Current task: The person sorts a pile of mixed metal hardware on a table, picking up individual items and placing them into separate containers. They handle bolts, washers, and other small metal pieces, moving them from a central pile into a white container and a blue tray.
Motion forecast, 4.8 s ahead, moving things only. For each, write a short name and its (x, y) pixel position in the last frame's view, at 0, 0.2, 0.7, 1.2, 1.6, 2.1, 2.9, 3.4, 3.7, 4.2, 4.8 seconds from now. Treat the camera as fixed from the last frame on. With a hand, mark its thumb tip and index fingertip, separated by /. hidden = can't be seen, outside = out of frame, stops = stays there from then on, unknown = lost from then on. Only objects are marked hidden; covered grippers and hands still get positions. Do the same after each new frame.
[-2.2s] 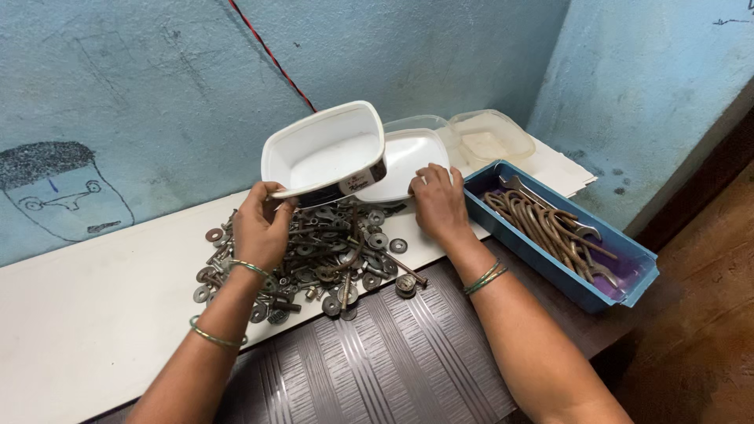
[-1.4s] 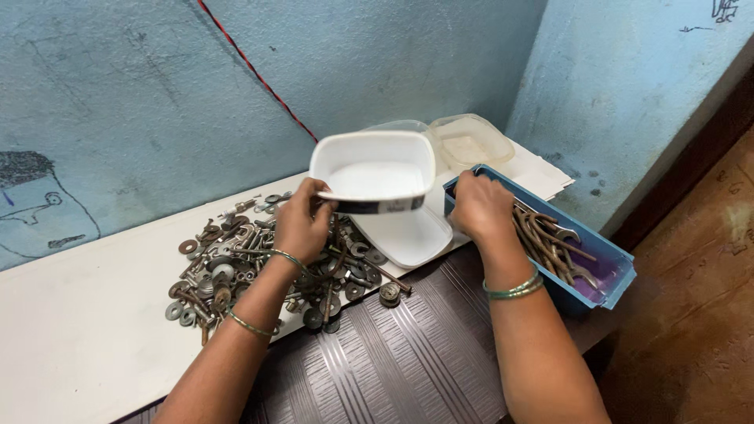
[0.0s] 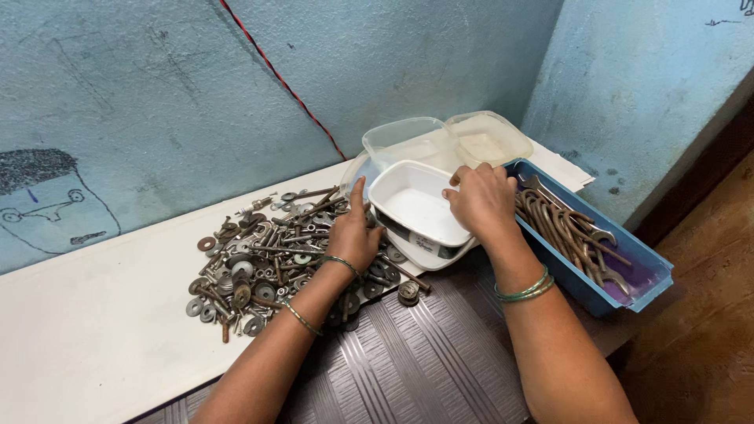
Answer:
white plastic container with black label: (422, 210) (423, 205) (447, 214) stops
rusty hook bolt: hidden hidden hidden hidden hidden hidden (342, 195) (334, 200) (308, 202) (309, 203) (486, 165)
left hand: (381, 230)/(356, 173) (387, 233)/(370, 178) (327, 208)/(315, 180) (277, 257)/(247, 238) (281, 257)/(250, 241) (276, 250)/(249, 239) stops
right hand: (443, 196)/(454, 183) (446, 199)/(458, 188) (394, 189)/(398, 185) (344, 248)/(375, 218) (343, 247)/(371, 213) (327, 251)/(333, 225) (354, 201)/(371, 196) (352, 206)/(355, 206) (310, 202)/(314, 193) (315, 208)/(323, 200) (507, 186)/(505, 179)

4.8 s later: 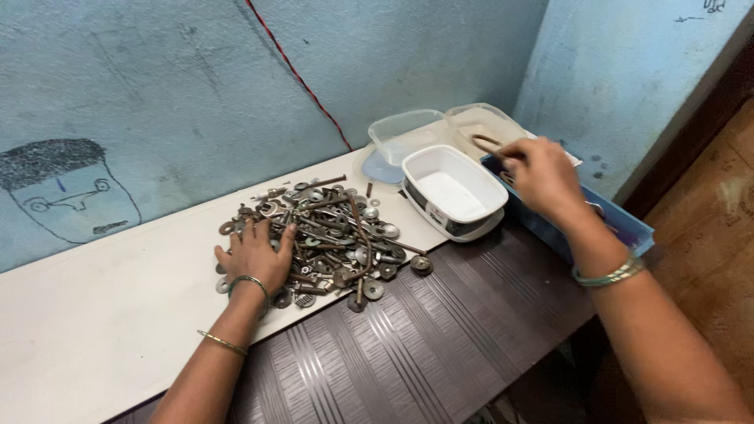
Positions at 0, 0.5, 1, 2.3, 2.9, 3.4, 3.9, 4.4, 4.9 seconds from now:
long bent rusty bolt: (364, 238) (364, 238) (364, 238) (383, 216) (501, 147) hidden hidden hidden hidden
rusty hook bolt: hidden hidden hidden (356, 217) (356, 217) (356, 217) (356, 222) (366, 213) (389, 198)
left hand: (292, 229)/(264, 220) (293, 229)/(264, 222) (293, 230)/(264, 221) (323, 245)/(320, 236) (316, 250)/(316, 238) (314, 241)/(315, 232) (313, 241)/(317, 231) (311, 249)/(317, 238) (322, 253)/(322, 241)
right hand: (508, 162)/(504, 157) (489, 186)/(487, 179) (374, 220)/(380, 209) (375, 196)/(373, 186) (517, 126)/(525, 122) (425, 163)/(425, 150) (365, 224)/(349, 212) (380, 205)/(361, 205) (395, 185)/(390, 187)

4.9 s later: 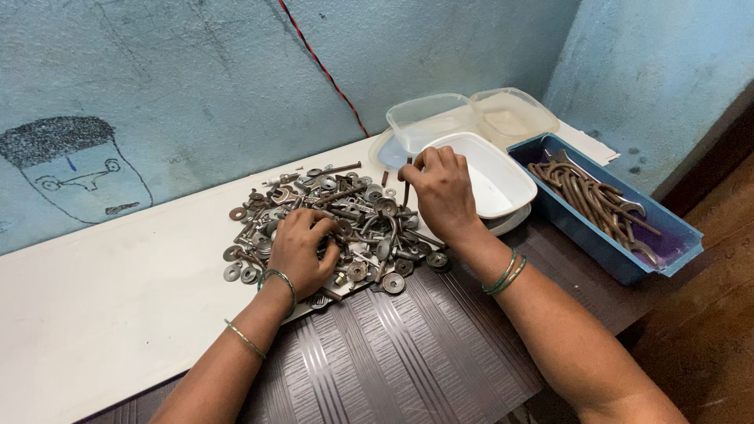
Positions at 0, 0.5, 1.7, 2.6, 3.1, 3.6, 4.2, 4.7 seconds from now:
rusty hook bolt: (406, 188) (420, 198) (418, 152) (547, 166) (547, 166) (547, 166) hidden hidden
rusty hook bolt: hidden hidden hidden (361, 234) (350, 226) (381, 150) (539, 114) (549, 162)
left hand: (333, 242)/(334, 230) (333, 243)/(332, 231) (330, 241)/(328, 230) (332, 241)/(334, 227) (328, 232)/(337, 217) (320, 232)/(323, 221) (322, 232)/(322, 224) (325, 233)/(318, 219)
right hand: (414, 175)/(408, 177) (429, 220)/(420, 212) (435, 153)/(441, 151) (398, 185)/(394, 178) (355, 225)/(358, 217) (410, 166)/(407, 167) (559, 122)/(561, 123) (479, 147)/(475, 141)

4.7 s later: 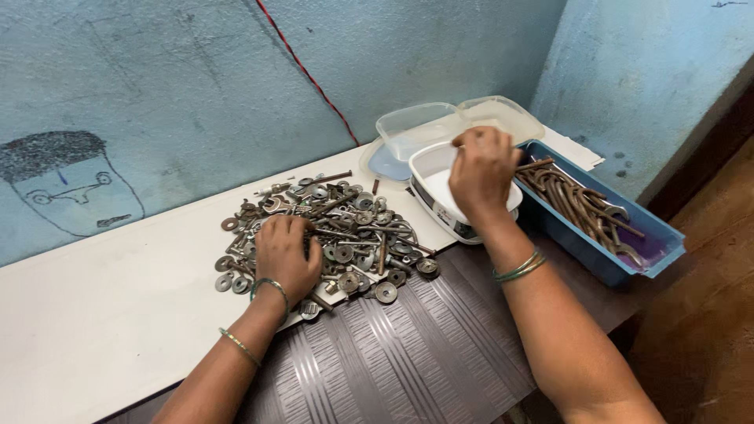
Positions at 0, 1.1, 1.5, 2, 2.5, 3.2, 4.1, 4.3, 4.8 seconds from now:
large metal washer: (385, 292) (385, 292) (385, 292) (385, 292) (385, 292) (385, 292) (398, 300) hidden hidden
left hand: (315, 240)/(308, 227) (307, 230)/(308, 226) (330, 243)/(321, 227) (363, 296)/(366, 269) (341, 255)/(344, 245) (369, 308)/(379, 298) (339, 245)/(333, 243) (325, 237)/(313, 220) (401, 309)/(385, 286)
right hand: (462, 151)/(458, 146) (335, 297)/(320, 287) (357, 244)/(351, 240) (378, 254)/(385, 242) (376, 282)/(382, 263) (389, 271)/(398, 256) (396, 313)/(395, 288) (399, 310)/(390, 290) (393, 246)/(391, 241)

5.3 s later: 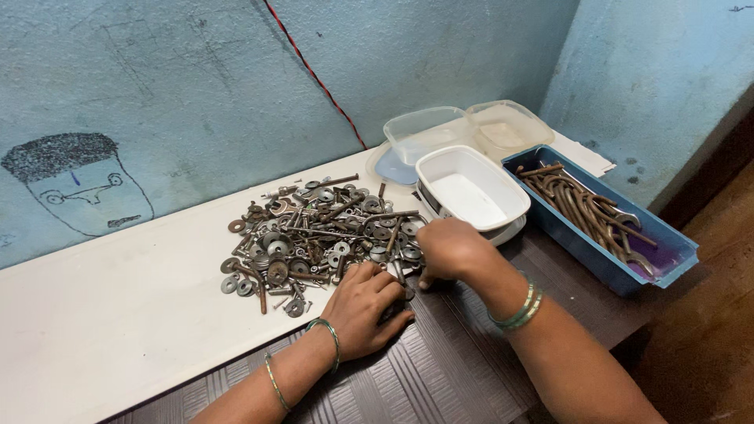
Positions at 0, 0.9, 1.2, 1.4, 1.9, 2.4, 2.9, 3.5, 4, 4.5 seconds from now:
left hand: (409, 318)/(396, 298) (404, 315)/(401, 301) (405, 315)/(403, 294) (404, 314)/(404, 294) (381, 280)/(386, 273) (333, 314)/(332, 300) (336, 340)/(334, 325) (375, 332)/(379, 314) (322, 239)/(312, 214) (331, 243)/(315, 224)
right hand: (426, 288)/(436, 256) (421, 237)/(423, 221) (414, 250)/(427, 229) (417, 288)/(426, 242) (412, 259)/(420, 242) (413, 242)/(423, 234) (430, 291)/(430, 277) (397, 223)/(401, 213) (398, 223)/(401, 213) (367, 246)/(355, 232)

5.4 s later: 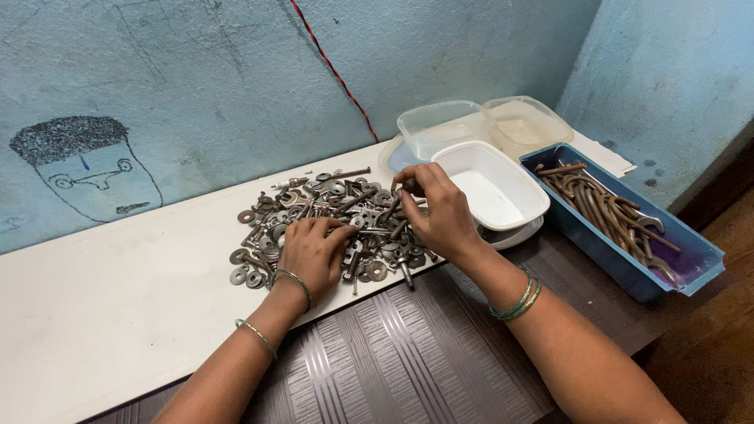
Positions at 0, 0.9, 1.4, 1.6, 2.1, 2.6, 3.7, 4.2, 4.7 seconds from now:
rusty hex-head bolt: (401, 194) (399, 177) (413, 159) (439, 145) (453, 156) hidden hidden hidden hidden
left hand: (343, 244)/(353, 230) (343, 236)/(346, 228) (335, 228)/(327, 223) (340, 233)/(331, 223) (328, 226)/(326, 221) (322, 225)/(322, 220) (335, 227)/(331, 225) (331, 233)/(334, 206) (341, 235)/(344, 226)
right hand: (403, 191)/(402, 181) (403, 195)/(403, 188) (422, 178)/(424, 169) (444, 165)/(448, 156) (461, 172)/(463, 167) (463, 204)/(462, 202) (484, 172)/(482, 174) (475, 201)/(477, 201) (417, 215)/(406, 202)

